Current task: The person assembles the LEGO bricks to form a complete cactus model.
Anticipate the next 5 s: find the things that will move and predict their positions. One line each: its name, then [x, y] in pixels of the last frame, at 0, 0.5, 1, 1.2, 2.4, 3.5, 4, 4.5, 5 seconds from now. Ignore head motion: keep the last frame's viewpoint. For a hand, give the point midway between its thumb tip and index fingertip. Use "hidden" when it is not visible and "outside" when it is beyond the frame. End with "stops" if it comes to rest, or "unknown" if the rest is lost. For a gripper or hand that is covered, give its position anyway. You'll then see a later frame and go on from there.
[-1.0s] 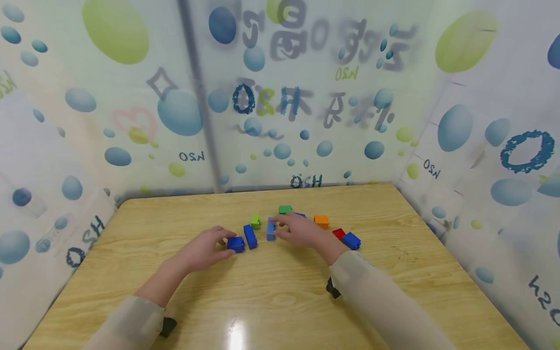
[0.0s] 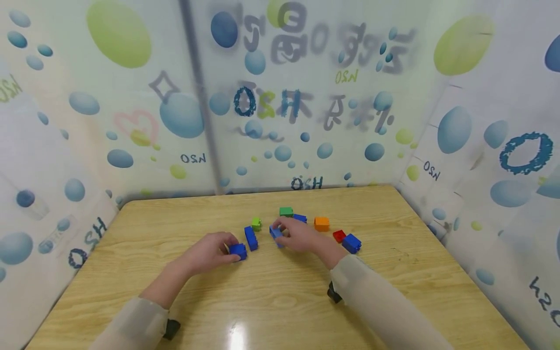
small dark blue square brick: [238, 252] [239, 254] [241, 257] [243, 260] [284, 259] [289, 263] stops
long light blue brick: [277, 236] [278, 244] [281, 246] [286, 246] [307, 243] [295, 251] stops
left hand: [234, 254] [237, 256] [240, 259] [242, 261] [277, 259] [280, 259] [280, 260] [281, 250] [280, 253]
right hand: [269, 234] [277, 244] [277, 247] [282, 249] [304, 244] [288, 251] stops

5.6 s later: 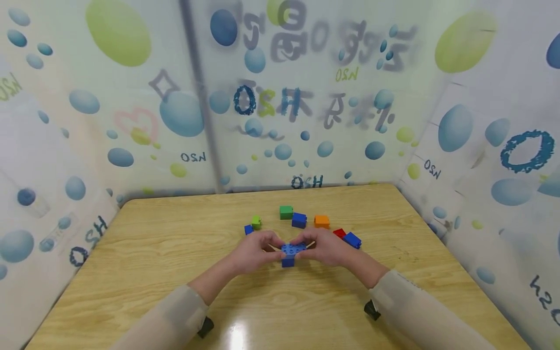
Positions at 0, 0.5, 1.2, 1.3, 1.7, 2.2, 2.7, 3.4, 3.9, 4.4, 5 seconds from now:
lime green square brick: [256, 223] [256, 223] [256, 223] [256, 223] [256, 223] [257, 221] [259, 215] [268, 222] [277, 233] [286, 243] [286, 245]
left hand: [280, 252] [280, 252] [267, 240] [260, 233] [251, 215] [255, 220] [256, 214] [264, 223] [272, 233] [280, 243] [283, 245]

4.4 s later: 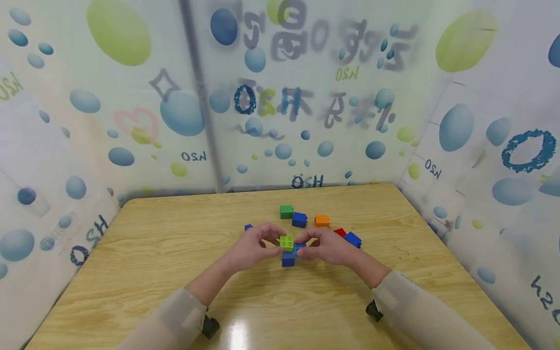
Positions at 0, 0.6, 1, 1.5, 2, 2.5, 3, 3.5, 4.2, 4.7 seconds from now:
long dark blue brick: [248, 227] [248, 227] [248, 227] [248, 227] [248, 227] [248, 227] [248, 227] [248, 227] [248, 227] [249, 240]
left hand: [280, 243] [283, 245] [285, 244] [285, 245] [285, 247] [286, 247] [286, 247] [268, 232] [246, 229] [249, 231]

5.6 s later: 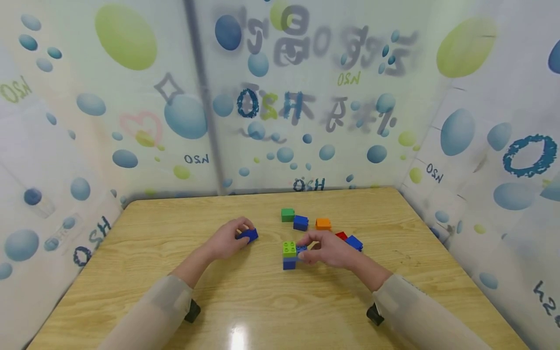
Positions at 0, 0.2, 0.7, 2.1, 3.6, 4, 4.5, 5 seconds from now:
long dark blue brick: [248, 235] [249, 233] [255, 231] [282, 243] stops
left hand: [246, 235] [249, 230] [255, 226] [287, 242] [288, 243] [288, 243] [288, 244] [277, 225]

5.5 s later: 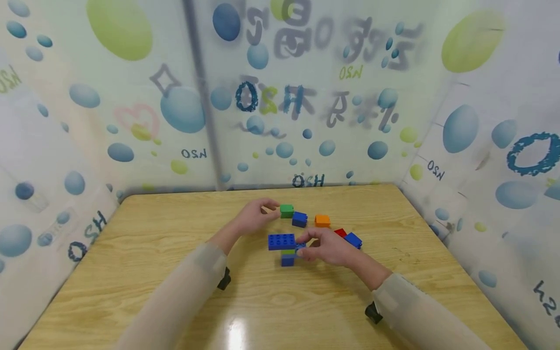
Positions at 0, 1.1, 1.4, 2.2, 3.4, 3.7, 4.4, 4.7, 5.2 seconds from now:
dark green square brick: [287, 211] [283, 211] [278, 209] [267, 211] [264, 229] [266, 231] stops
left hand: [276, 210] [278, 210] [272, 210] [262, 209] [260, 229] [263, 232] [267, 230] stops

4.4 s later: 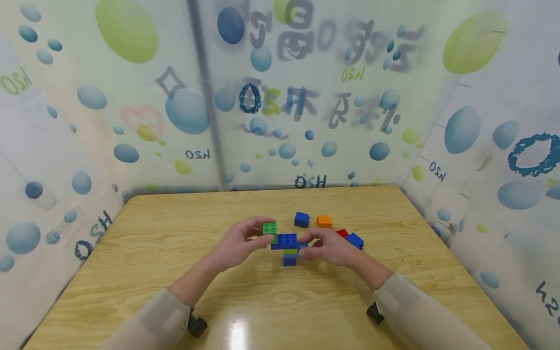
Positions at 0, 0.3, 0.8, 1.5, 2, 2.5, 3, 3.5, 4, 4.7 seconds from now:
right hand: [295, 249] [296, 248] [296, 249] [296, 248] [296, 249] [295, 248] [294, 247] [297, 242] [326, 225] [333, 236]

